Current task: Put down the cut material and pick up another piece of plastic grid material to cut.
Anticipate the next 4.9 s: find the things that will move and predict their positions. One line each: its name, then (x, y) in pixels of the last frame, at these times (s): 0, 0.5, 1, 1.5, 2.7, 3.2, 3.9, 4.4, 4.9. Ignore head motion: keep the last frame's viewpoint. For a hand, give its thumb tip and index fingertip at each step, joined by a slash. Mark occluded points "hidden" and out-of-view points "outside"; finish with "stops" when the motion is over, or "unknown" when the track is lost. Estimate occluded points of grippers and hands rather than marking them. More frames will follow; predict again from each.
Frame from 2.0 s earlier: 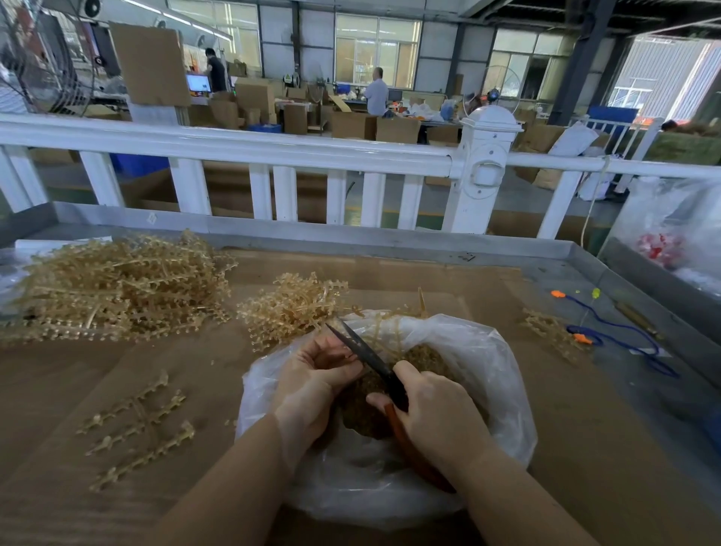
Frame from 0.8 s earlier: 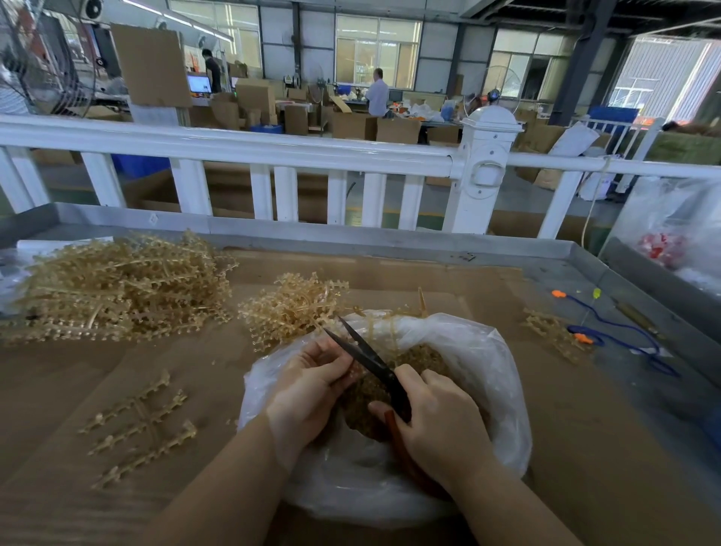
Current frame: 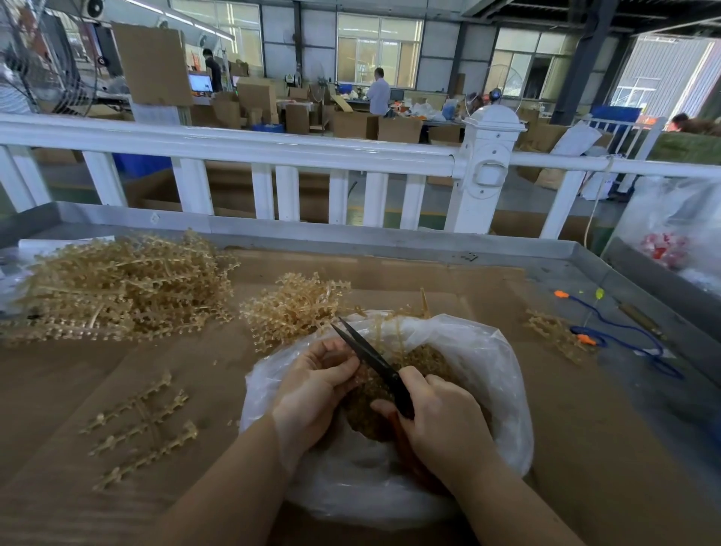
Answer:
scissors with red-brown handles: (398, 390) (402, 380) (399, 383) (396, 381) (392, 385) (393, 384) (395, 386) (407, 379) (420, 314)
translucent golden plastic sprig: (363, 358) (359, 349) (359, 355) (362, 360) (360, 365) (363, 365) (366, 366) (372, 365) (398, 312)
left hand: (360, 363)/(357, 343) (354, 344)/(361, 341) (349, 349)/(352, 347) (355, 354)/(358, 353) (350, 356)/(360, 355) (358, 358)/(361, 358) (362, 359)/(360, 352) (362, 355)/(358, 349) (368, 320)/(376, 315)
right hand: (370, 397)/(390, 385) (375, 385)/(391, 372) (370, 394)/(384, 370) (367, 385)/(381, 368) (363, 391)/(380, 363) (365, 384)/(381, 370) (366, 384)/(386, 382) (380, 374)/(385, 367) (398, 317)/(398, 309)

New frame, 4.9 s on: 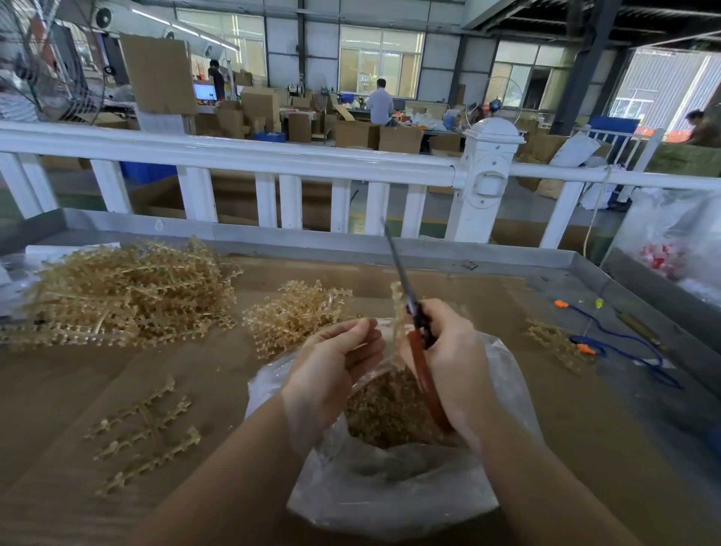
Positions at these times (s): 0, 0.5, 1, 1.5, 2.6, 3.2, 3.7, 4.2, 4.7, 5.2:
scissors with red-brown handles: (420, 323) (442, 322) (414, 342) (411, 349) (407, 393) (404, 396) (403, 395) (401, 397) (409, 396) (414, 391)
translucent golden plastic sprig: (399, 321) (394, 332) (374, 341) (360, 343) (341, 358) (338, 359) (338, 359) (336, 358) (337, 355) (337, 350)
left hand: (369, 328)/(376, 323) (378, 333)/(385, 341) (403, 362)/(389, 358) (376, 353)/(374, 352) (357, 361)/(358, 352) (354, 366)/(357, 353) (359, 368)/(360, 354) (361, 364)/(361, 357) stops
right hand: (399, 325)/(398, 318) (414, 333)/(419, 317) (395, 360)/(392, 335) (383, 366)/(387, 343) (385, 401)/(394, 372) (379, 404)/(393, 378) (375, 404)/(391, 381) (376, 412)/(402, 396) (379, 400)/(397, 387) (385, 393)/(401, 384)

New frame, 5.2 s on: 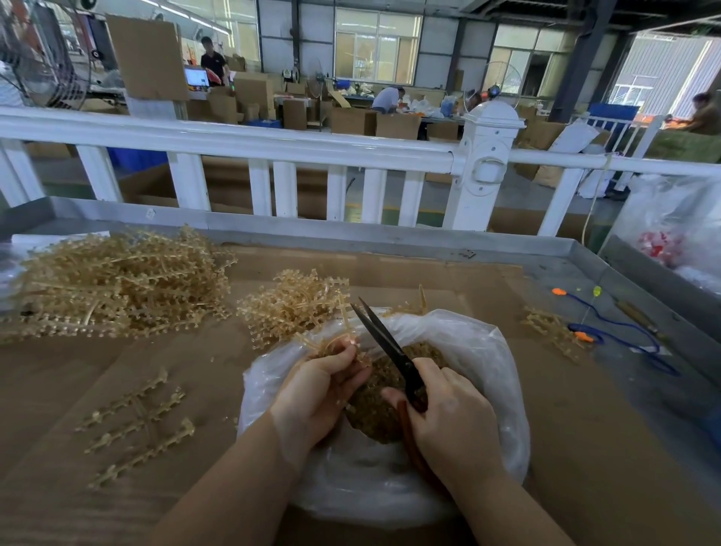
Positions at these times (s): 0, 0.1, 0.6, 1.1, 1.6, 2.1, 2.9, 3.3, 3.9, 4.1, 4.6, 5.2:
scissors with red-brown handles: (412, 381) (414, 377) (418, 339) (415, 330) (411, 351) (406, 372) (403, 376) (415, 362) (413, 369) (410, 372) (403, 367) (399, 368)
translucent golden plastic sprig: (333, 340) (333, 339) (353, 338) (364, 337) (345, 330) (340, 343) (343, 343) (359, 343) (351, 342) (348, 342) (355, 343) (357, 344)
left hand: (361, 353)/(360, 343) (361, 353)/(361, 343) (376, 362)/(376, 349) (386, 368)/(390, 358) (366, 336)/(367, 337) (356, 340)/(359, 341) (362, 339)/(365, 341) (381, 353)/(386, 340) (367, 335)/(366, 332) (365, 338)/(364, 333) (374, 346)/(376, 341) (377, 346)/(377, 346)
right hand: (383, 383)/(399, 374) (383, 379)/(397, 371) (392, 347)/(391, 330) (388, 343)/(389, 321) (376, 359)/(385, 343) (378, 378)/(388, 351) (381, 378)/(390, 364) (385, 359)/(393, 358) (383, 368)/(391, 358) (377, 376)/(389, 368) (372, 367)/(381, 357) (376, 360)/(383, 354)

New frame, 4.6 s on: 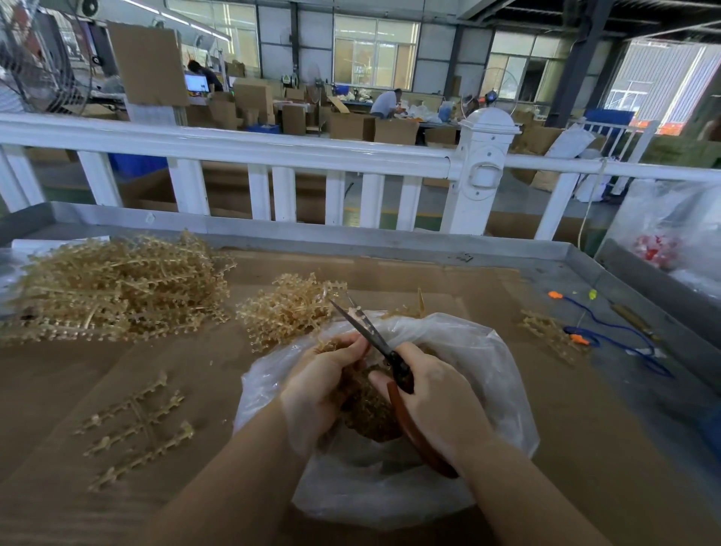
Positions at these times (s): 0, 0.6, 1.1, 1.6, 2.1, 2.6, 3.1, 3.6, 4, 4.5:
scissors with red-brown handles: (400, 369) (396, 370) (397, 370) (412, 345) (439, 324) (428, 328) (419, 339) (400, 367) (394, 374) (391, 374)
translucent golden plastic sprig: (353, 346) (354, 346) (356, 345) (365, 340) (387, 336) (382, 332) (368, 340) (340, 328) stops
left hand: (371, 348)/(373, 344) (374, 349)/(375, 349) (373, 346)/(375, 346) (383, 343)/(385, 342) (371, 366)/(372, 346) (376, 358)/(366, 343) (380, 369)/(356, 341) (355, 340)/(341, 330) (346, 339)/(335, 328) (347, 340)/(330, 328)
right hand: (370, 369)/(379, 359) (373, 362)/(380, 356) (373, 362)/(382, 357) (376, 346)/(384, 340) (405, 339)/(417, 322) (403, 342)/(409, 322) (395, 350)/(397, 324) (365, 366)/(375, 354) (365, 379)/(375, 360) (361, 378)/(373, 358)

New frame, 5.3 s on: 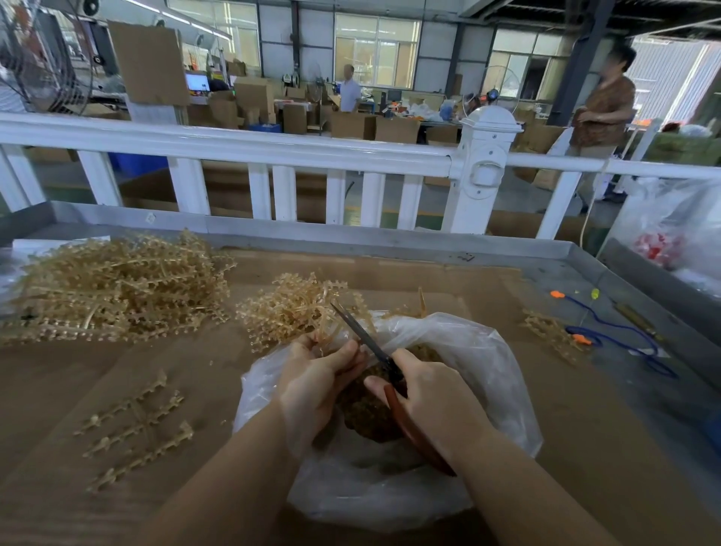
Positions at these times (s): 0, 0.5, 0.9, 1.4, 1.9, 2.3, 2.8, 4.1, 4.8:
scissors with red-brown handles: (393, 374) (397, 375) (397, 375) (398, 377) (398, 379) (398, 378) (404, 376) (398, 382) (408, 378)
translucent golden plastic sprig: (344, 326) (343, 330) (342, 335) (345, 340) (346, 342) (348, 343) (351, 342) (348, 349) (351, 343)
left hand: (356, 347)/(336, 330) (356, 345)/(340, 329) (359, 352)/(358, 338) (361, 360)/(360, 346) (359, 346)/(365, 342) (355, 355)/(365, 346) (359, 355)/(361, 348) (360, 360)/(361, 350) (355, 349)/(355, 348)
right hand: (365, 372)/(378, 365) (369, 377)/(380, 357) (367, 377)/(378, 366) (368, 376)/(381, 373) (367, 379)/(379, 371) (368, 379)/(380, 369) (376, 374)/(389, 374) (378, 387)/(386, 378) (378, 383)/(388, 375)

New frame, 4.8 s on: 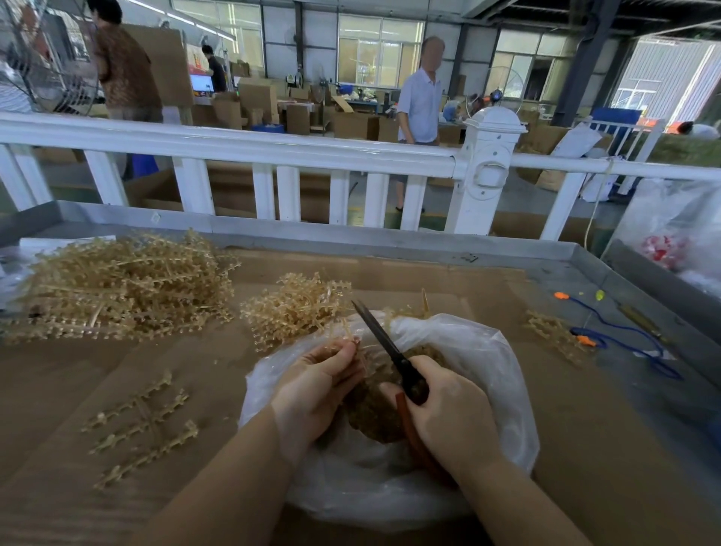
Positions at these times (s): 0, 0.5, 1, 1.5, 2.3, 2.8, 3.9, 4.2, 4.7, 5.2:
scissors with red-brown handles: (411, 378) (397, 380) (390, 377) (388, 373) (394, 371) (403, 373) (394, 384) (394, 384) (416, 373) (408, 380)
translucent golden plastic sprig: (354, 343) (357, 345) (360, 346) (360, 346) (360, 349) (361, 349) (364, 361) (365, 361) (358, 337) (357, 323)
left hand: (358, 349)/(358, 348) (352, 348)/(360, 345) (359, 352)/(369, 351) (362, 347)/(374, 350) (347, 360)/(368, 355) (358, 344)/(363, 334) (357, 379)/(367, 344) (361, 380)/(359, 349) (352, 345)/(342, 329) (348, 330)/(342, 317)
right hand: (381, 383)/(391, 375) (370, 386)/(384, 358) (361, 377)/(378, 362) (359, 372)/(378, 358) (366, 363)/(382, 354) (375, 370)/(387, 354) (367, 385)/(384, 372) (366, 386)/(384, 373) (382, 376)/(395, 366) (376, 386)/(387, 367)

